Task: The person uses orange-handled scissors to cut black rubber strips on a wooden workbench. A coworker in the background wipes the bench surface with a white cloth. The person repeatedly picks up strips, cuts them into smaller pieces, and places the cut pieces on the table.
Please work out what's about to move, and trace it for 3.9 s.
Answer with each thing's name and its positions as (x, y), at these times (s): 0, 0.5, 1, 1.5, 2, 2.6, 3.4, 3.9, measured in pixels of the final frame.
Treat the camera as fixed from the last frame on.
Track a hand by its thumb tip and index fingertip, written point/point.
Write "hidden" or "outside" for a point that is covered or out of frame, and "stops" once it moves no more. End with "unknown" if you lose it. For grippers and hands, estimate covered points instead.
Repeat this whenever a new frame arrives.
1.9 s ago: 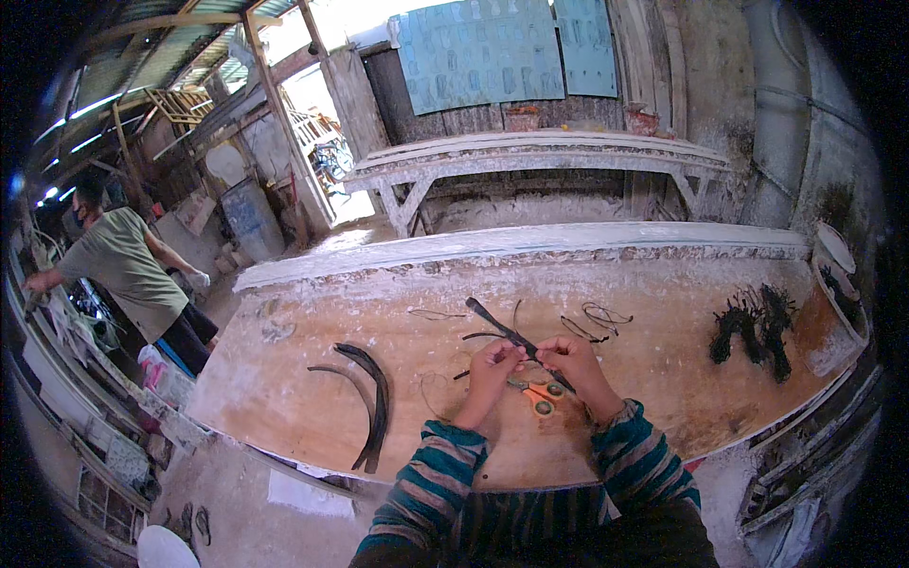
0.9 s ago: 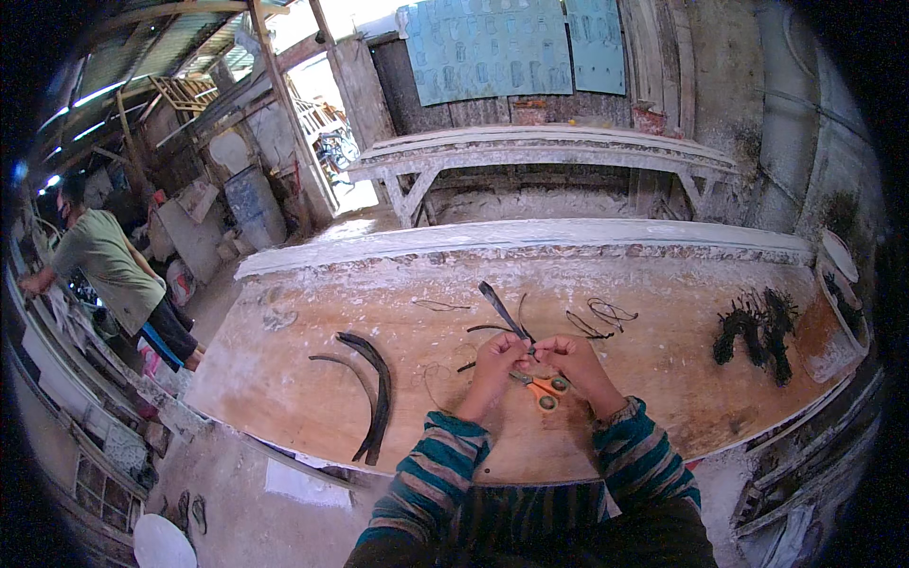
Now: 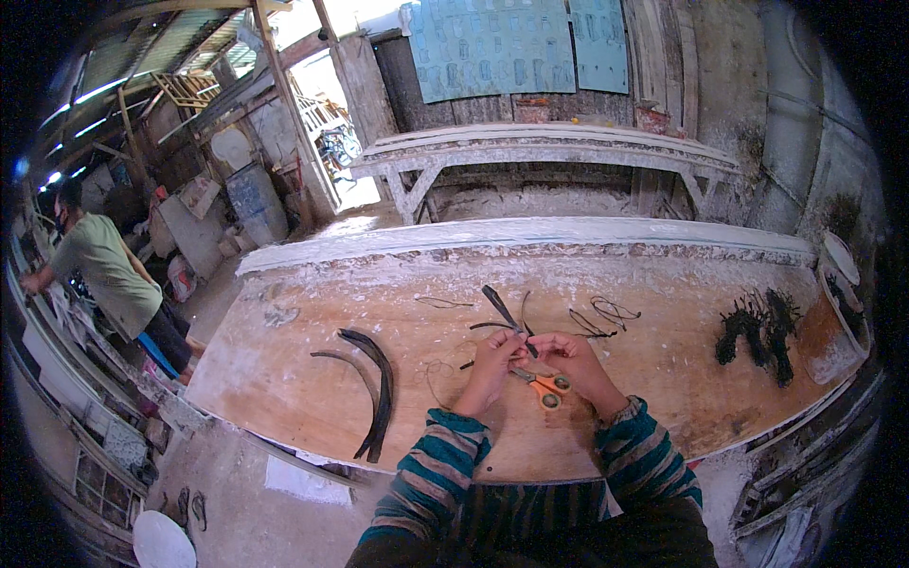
black rubber strip: (518, 332) (520, 326) (522, 332) (520, 328) (535, 330) (533, 328) (539, 325) (544, 333)
left hand: (521, 333)/(523, 341) (525, 337)/(528, 340) (535, 340)/(534, 345) (534, 338)/(532, 343) (539, 344)/(534, 346) (541, 348)/(537, 342) stops
right hand: (542, 361)/(530, 343) (540, 358)/(535, 345) (550, 343)/(549, 344) (550, 343)/(544, 339) (545, 345)/(539, 349) (554, 339)/(552, 342) stops

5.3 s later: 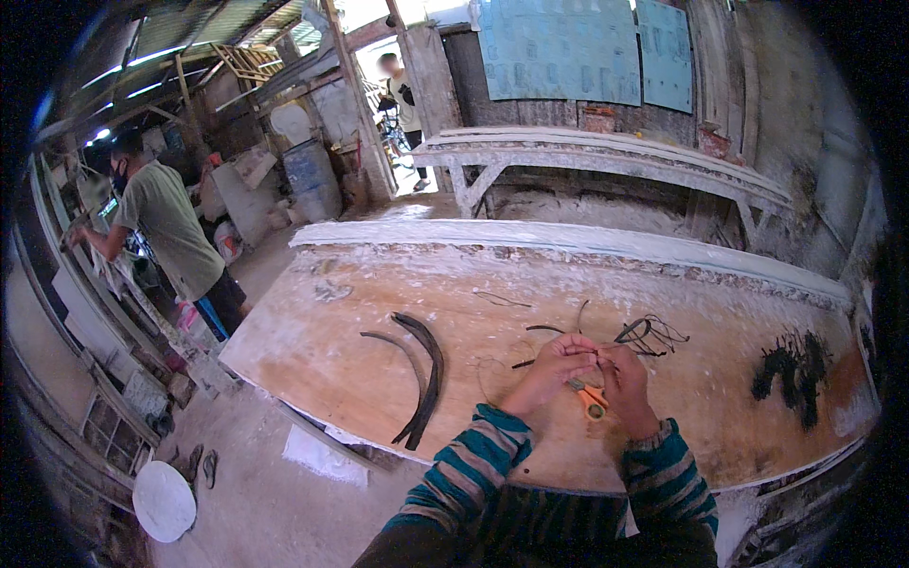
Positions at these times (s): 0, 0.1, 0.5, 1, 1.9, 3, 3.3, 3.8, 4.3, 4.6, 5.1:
black rubber strip: (616, 344) (614, 343) (604, 365) (602, 367) (604, 366) (596, 353) stops
left hand: (589, 355)/(589, 347) (589, 356)/(590, 347) (597, 360)/(595, 357) (604, 370)/(606, 365) (597, 364)/(597, 361) (589, 359)/(591, 352) (588, 361)/(583, 350) (588, 355)/(589, 347) (587, 353)/(589, 347) (589, 356)/(589, 350) (585, 360)/(588, 357)

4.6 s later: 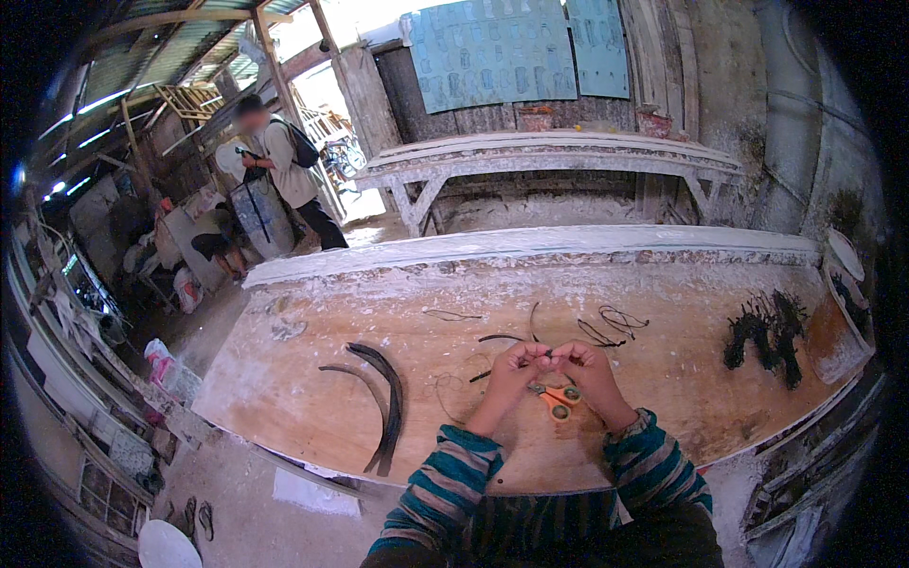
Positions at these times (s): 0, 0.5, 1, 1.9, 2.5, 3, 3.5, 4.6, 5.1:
black rubber strip: (550, 354) (547, 356) (550, 355) (538, 360) (538, 359) (547, 356) (559, 362) (575, 371) (564, 367)
left hand: (547, 358)/(546, 352) (543, 363)/(545, 359) (534, 350)/(534, 351) (539, 367)/(541, 363) (535, 362)/(537, 361) (530, 349)/(525, 350) (553, 370)/(555, 357) (556, 375)/(551, 378) (529, 350)/(525, 353)
right hand: (555, 362)/(554, 357) (553, 364)/(548, 353) (559, 367)/(564, 363) (546, 372)/(550, 367) (547, 375)/(550, 365) (552, 365)/(554, 352) (566, 353)/(564, 345) (580, 343)/(583, 337) (579, 337)/(581, 333)

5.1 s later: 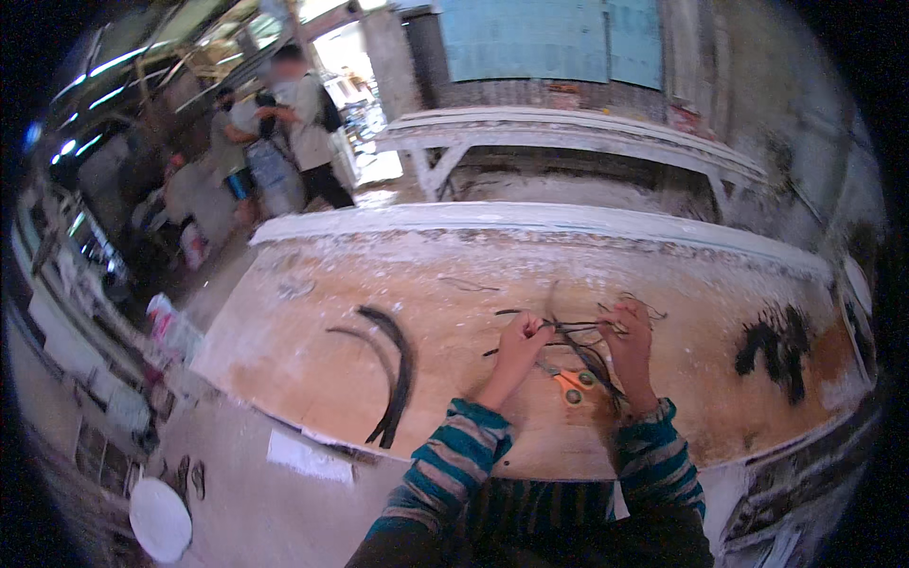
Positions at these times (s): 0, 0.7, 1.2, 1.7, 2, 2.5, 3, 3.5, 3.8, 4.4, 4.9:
black rubber strip: (584, 351) (576, 353) (605, 359) (581, 347) (559, 350) (562, 351) (568, 347) (570, 347) (582, 350) (604, 362) (583, 349)
left hand: (550, 329)/(545, 332) (558, 332)/(556, 331) (604, 375)/(598, 375) (546, 318)/(539, 321) (535, 319)/(530, 316) (542, 323)/(541, 321) (546, 328)/(550, 326) (550, 329)/(550, 326) (562, 335)/(559, 332) (601, 370)/(588, 371) (545, 319)/(540, 318)
right hand: (603, 322)/(605, 318) (576, 357)/(583, 355) (627, 322)/(621, 314) (590, 336)/(596, 338) (573, 358)/(566, 361) (573, 372)/(568, 369) (575, 365)/(582, 361) (574, 363)/(583, 357) (584, 345)/(596, 345) (617, 315)/(618, 316) (590, 340)/(594, 338)

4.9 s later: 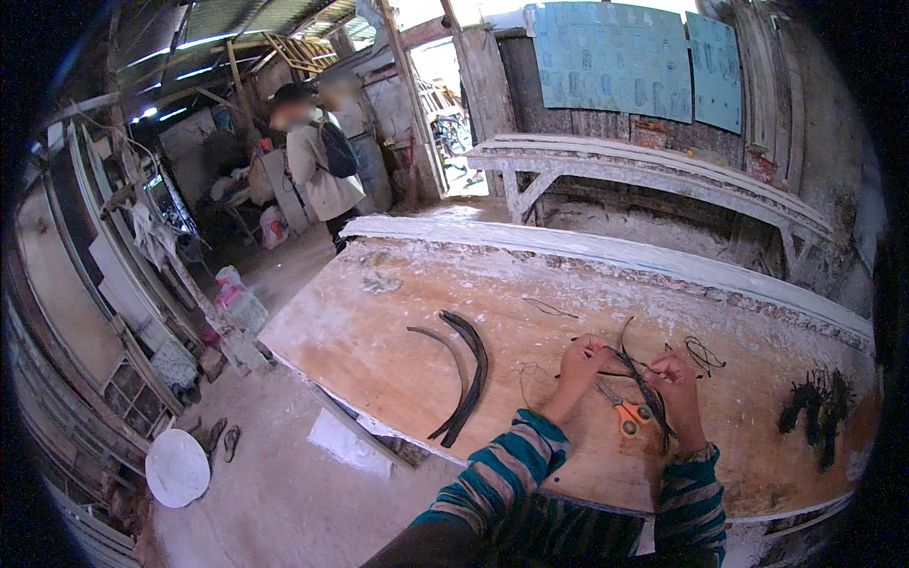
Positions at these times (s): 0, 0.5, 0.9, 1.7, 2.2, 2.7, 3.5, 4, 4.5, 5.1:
black rubber strip: (642, 383) (617, 387) (633, 384) (656, 396) (620, 379) (627, 379) (660, 404) (649, 392) (610, 381) (612, 383)
left hand: (611, 350)/(607, 349) (604, 348)/(604, 347) (617, 357)/(616, 355) (645, 398)/(639, 397) (602, 344)/(599, 343) (613, 358)/(613, 355) (652, 408)/(645, 408) (629, 362)/(619, 364) (605, 344)/(604, 344) (610, 354)/(614, 355)
right hand: (650, 375)/(654, 374) (631, 398)/(623, 396) (635, 386)/(637, 386) (672, 360)/(672, 350) (627, 392)/(626, 388) (630, 394)/(637, 392) (671, 362)/(669, 349) (664, 368)/(668, 361) (617, 401)/(614, 395) (618, 403)/(613, 398)

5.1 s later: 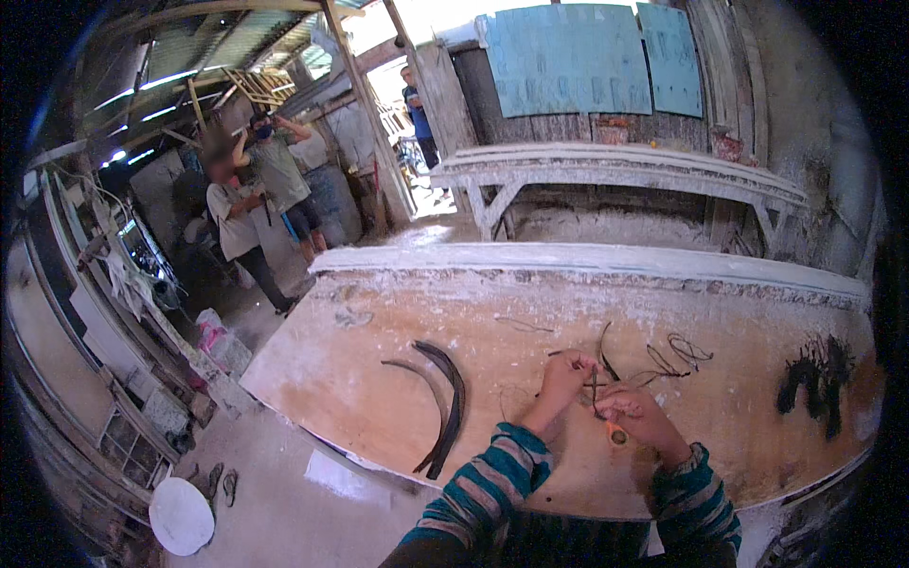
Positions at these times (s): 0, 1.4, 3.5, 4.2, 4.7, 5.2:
black rubber strip: (596, 393) (650, 406) (636, 403) (641, 401) (624, 370) (619, 350)
left hand: (592, 363)/(596, 364) (644, 419)/(641, 421) (573, 346)/(575, 343) (572, 354)/(576, 338) (591, 365)/(595, 355) (574, 348)/(584, 335)
right hand: (604, 415)/(599, 410) (657, 361)/(654, 356) (650, 371)/(653, 370) (634, 406)/(642, 402) (635, 382)/(638, 377) (663, 357)/(661, 360)

